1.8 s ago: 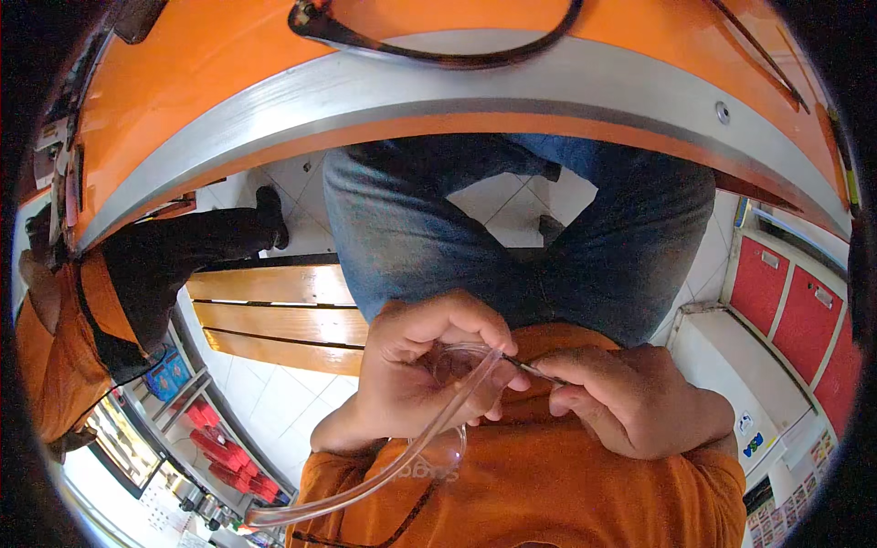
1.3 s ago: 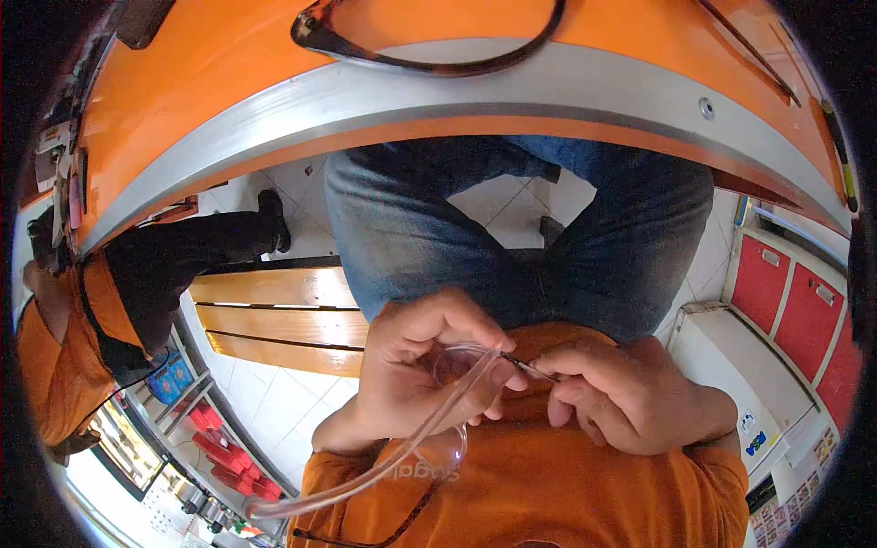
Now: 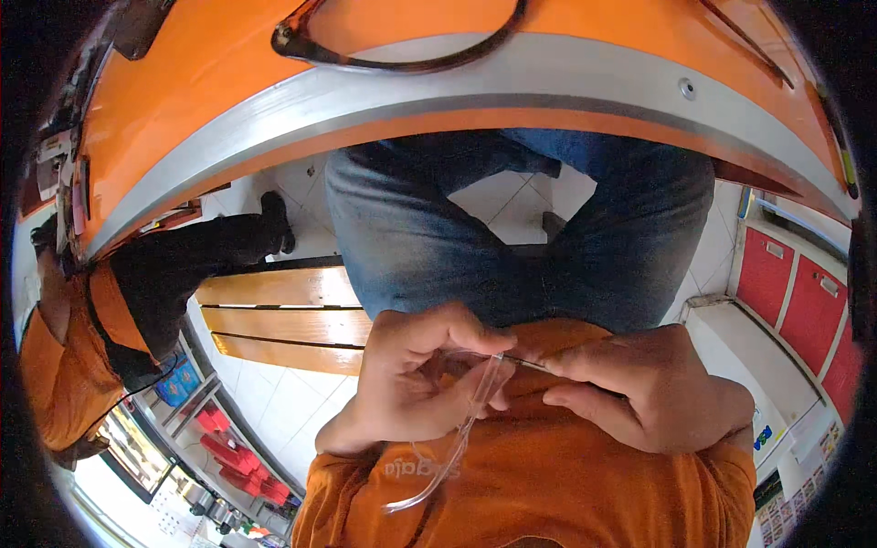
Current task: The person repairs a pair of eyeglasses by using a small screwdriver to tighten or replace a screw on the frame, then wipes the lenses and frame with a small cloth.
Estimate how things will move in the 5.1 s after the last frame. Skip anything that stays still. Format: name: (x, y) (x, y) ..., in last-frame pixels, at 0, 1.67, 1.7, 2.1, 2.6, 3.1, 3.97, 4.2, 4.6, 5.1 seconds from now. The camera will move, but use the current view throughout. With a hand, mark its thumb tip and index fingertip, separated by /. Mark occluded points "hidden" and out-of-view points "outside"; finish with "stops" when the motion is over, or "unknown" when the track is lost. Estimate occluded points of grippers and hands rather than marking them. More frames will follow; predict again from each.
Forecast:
clear-framed eyeglasses: (459, 418) (455, 412) (455, 411) (454, 409) (458, 405) (468, 398) (470, 402) (472, 403) (453, 366) (481, 343)
yellow and black screwdriver: (551, 369) (571, 376) (571, 376) (573, 371) (572, 368) (571, 363) (583, 350) (581, 354) (593, 312) (604, 273)
left hand: (498, 368)/(507, 349) (478, 346)/(492, 335) (478, 346)/(493, 334) (473, 341)/(494, 327) (473, 336)/(496, 323) (477, 328)/(490, 312) (486, 341)/(496, 320) (489, 339)/(500, 321) (438, 280)/(454, 265) (425, 268)/(430, 259)
right hand: (554, 404)/(543, 362) (585, 391)/(569, 355) (586, 391)/(570, 355) (588, 388)/(574, 353) (586, 383)/(572, 348) (588, 382)/(575, 344) (581, 369)/(594, 336) (585, 369)/(599, 343) (587, 331)/(594, 305) (617, 275)/(598, 274)

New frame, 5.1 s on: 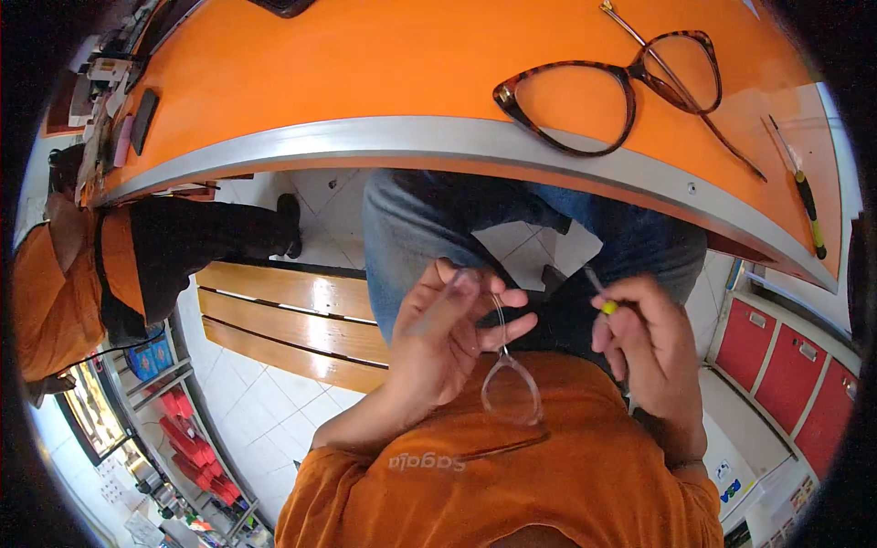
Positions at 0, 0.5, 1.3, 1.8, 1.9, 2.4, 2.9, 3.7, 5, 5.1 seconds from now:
clear-framed eyeglasses: (503, 355) (496, 397) (498, 395) (505, 390) (506, 390) (508, 394) (507, 395) (509, 397) (500, 401) (501, 401)
yellow and black screwdriver: (610, 308) (537, 372) (533, 367) (523, 366) (524, 365) (531, 366) (517, 366) (520, 358) (527, 371) (522, 371)
left hand: (466, 284)/(471, 277) (478, 342)/(475, 325) (475, 341)/(475, 326) (478, 340)/(478, 326) (477, 337)/(477, 326) (473, 344)/(471, 333) (480, 341)/(479, 322) (480, 344)/(486, 327) (472, 351)/(470, 328) (476, 346)/(470, 325)
right hand: (620, 311)/(604, 309) (534, 387)/(537, 365) (531, 384)/(527, 355) (522, 380)/(524, 369) (523, 378)/(524, 367) (537, 378)/(534, 365) (522, 382)/(522, 370) (525, 370)/(523, 381) (530, 382)/(545, 383) (524, 379)/(538, 380)

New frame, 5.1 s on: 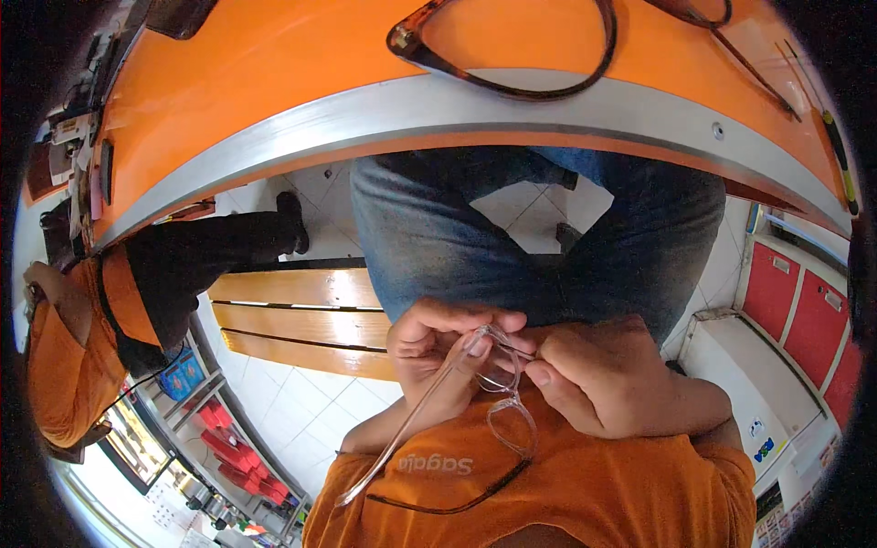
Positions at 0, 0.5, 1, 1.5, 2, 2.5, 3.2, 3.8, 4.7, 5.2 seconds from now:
clear-framed eyeglasses: (511, 395) (501, 395) (499, 394) (504, 384) (471, 324) (487, 357) (478, 355) (472, 358) (480, 346) (482, 329)
yellow and black screwdriver: (533, 359) (518, 348) (511, 347) (552, 330) (594, 360) (635, 390) (597, 380) (580, 380) (563, 389) (572, 365)
yellow and black screwdriver: hidden hidden hidden hidden hidden (573, 361) (539, 353) (529, 350) (521, 377) (514, 353)
left hand: (478, 337)/(469, 315) (474, 339)/(478, 318) (472, 338)/(472, 319) (458, 327)/(460, 303) (428, 274)/(424, 252) (478, 325)/(471, 265) (479, 316)/(466, 274) (468, 324)/(457, 268) (530, 327)/(507, 331) (497, 291)/(505, 321)
right hand: (535, 368)/(551, 367) (526, 363)/(547, 366) (514, 364)/(540, 366) (553, 354)/(571, 355) unknown

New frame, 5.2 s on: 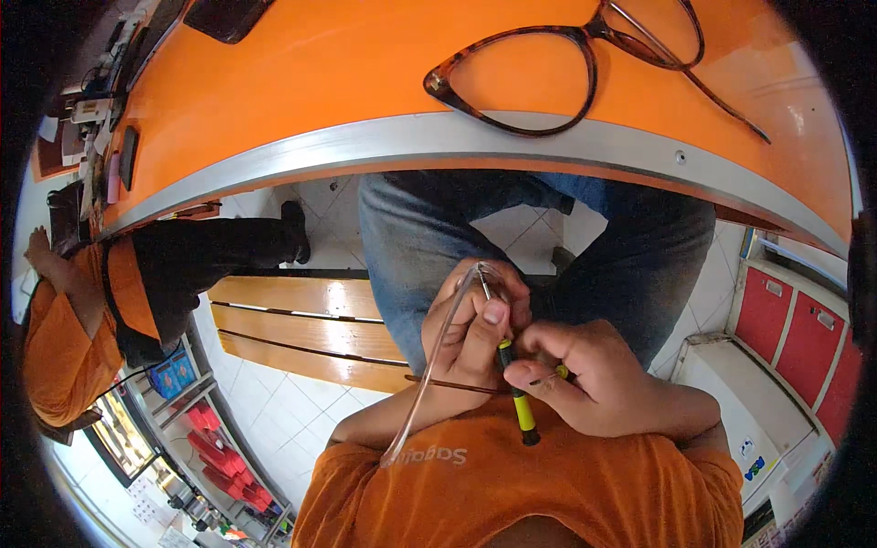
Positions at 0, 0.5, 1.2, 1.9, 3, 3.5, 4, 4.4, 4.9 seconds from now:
clear-framed eyeglasses: (480, 336) (494, 321) (482, 325) (486, 333) (484, 338) (482, 339) stops
yellow and black screwdriver: (562, 371) (577, 393) (601, 345) (547, 392) (550, 406) (550, 408) stops
yellow and black screwdriver: (508, 359) (485, 333) (534, 319) (490, 375) (489, 387) stops
left hand: (495, 300)/(501, 330) (460, 269)/(481, 288) (451, 299)/(490, 301) (461, 301)/(502, 324) (450, 318)/(498, 332) (449, 319)/(494, 332) (447, 319)/(490, 335) (440, 322)/(490, 335) (440, 326)/(493, 335)
right hand: (509, 384)/(528, 370) (535, 448)/(516, 407) (534, 361)/(538, 396) (496, 414)/(510, 431) (498, 430)/(508, 445) stops

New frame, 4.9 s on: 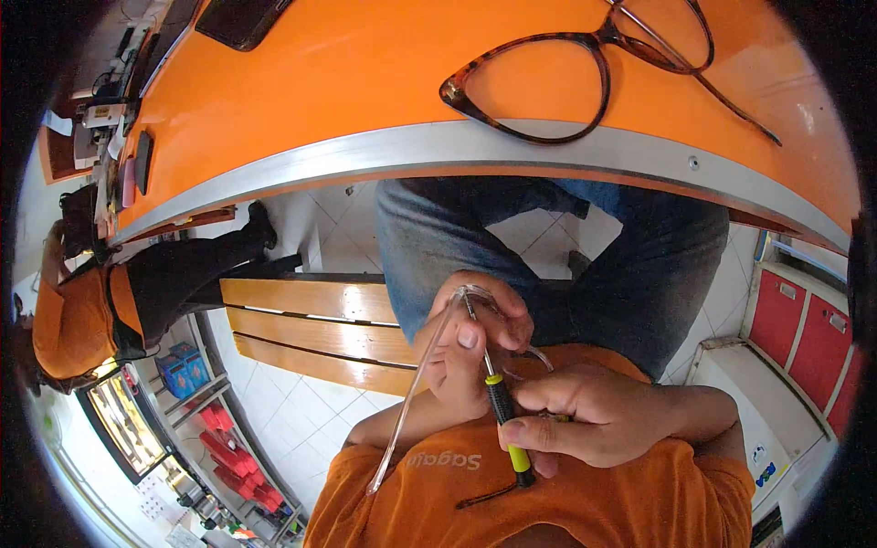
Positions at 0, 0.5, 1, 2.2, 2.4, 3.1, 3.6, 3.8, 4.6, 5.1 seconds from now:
clear-framed eyeglasses: (493, 348) (493, 342) (498, 339) (510, 388) (507, 385) (504, 384) (506, 381) (506, 383) (508, 386) (508, 393)
yellow and black screwdriver: (562, 418) (555, 407) (552, 399) (600, 363) (585, 394) (563, 422) (565, 423) (566, 424) (565, 426) (578, 421)
yellow and black screwdriver: (499, 396) (496, 385) (500, 374) (511, 422) (509, 422) (504, 420) (506, 419) (506, 420) (505, 421) (506, 427)
left hand: (457, 331)/(508, 340) (464, 326)/(504, 338) (480, 302)/(513, 315) (508, 384)/(523, 392) (512, 380)/(522, 384) (489, 375)/(504, 390) (496, 383)/(488, 320) (496, 381)/(500, 324) (494, 381)/(509, 330) (495, 382)/(503, 336)
right hand: (510, 437)/(521, 449) (505, 425)/(523, 441) (502, 411)/(533, 422) (565, 374)/(559, 349) (535, 406)/(537, 384) (513, 444)/(523, 429) (517, 442)/(529, 428) (519, 444)/(544, 434) (517, 444)/(525, 431) (540, 448)/(543, 423)

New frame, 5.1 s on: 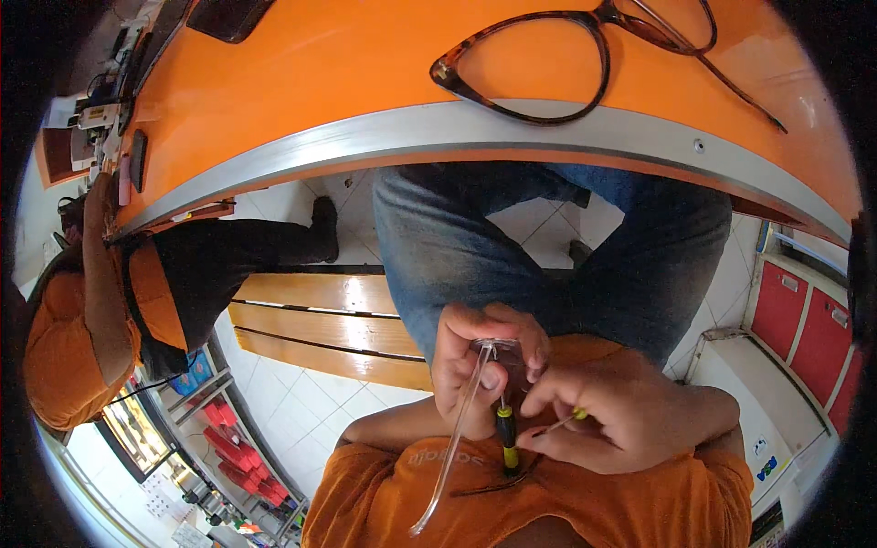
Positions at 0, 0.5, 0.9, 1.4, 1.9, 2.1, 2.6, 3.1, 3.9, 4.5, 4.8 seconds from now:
clear-framed eyeglasses: (507, 384) (512, 397) (515, 393) (502, 346) (500, 342) (498, 344) (504, 347) (500, 349) (496, 359) stops
yellow and black screwdriver: (580, 412) (597, 308) (596, 371) (685, 376) (618, 411) (592, 352) (540, 371) (544, 373) (551, 396) stops
yellow and black screwdriver: (506, 419) (513, 419) (562, 403) (666, 400) (588, 444) (545, 369) (504, 390) (501, 397) stops
left hand: (494, 372)/(502, 326) (505, 378)/(500, 349) (521, 377)/(517, 346) (484, 313)/(478, 270) (497, 313)/(480, 272) (489, 308)/(487, 272) (486, 337)/(502, 289) (511, 348)/(495, 290) (507, 354)/(488, 304) (504, 356)/(481, 307) (502, 354)/(480, 309)
right hand: (540, 440)/(544, 415) (615, 340)/(577, 314) (552, 418)/(557, 351) (654, 377)/(645, 390) (586, 486)/(564, 456) (542, 390)/(532, 364) (497, 421)/(523, 396) (495, 415)/(518, 397) (500, 427)/(515, 408) (496, 431)/(509, 408) (498, 429)/(506, 406)

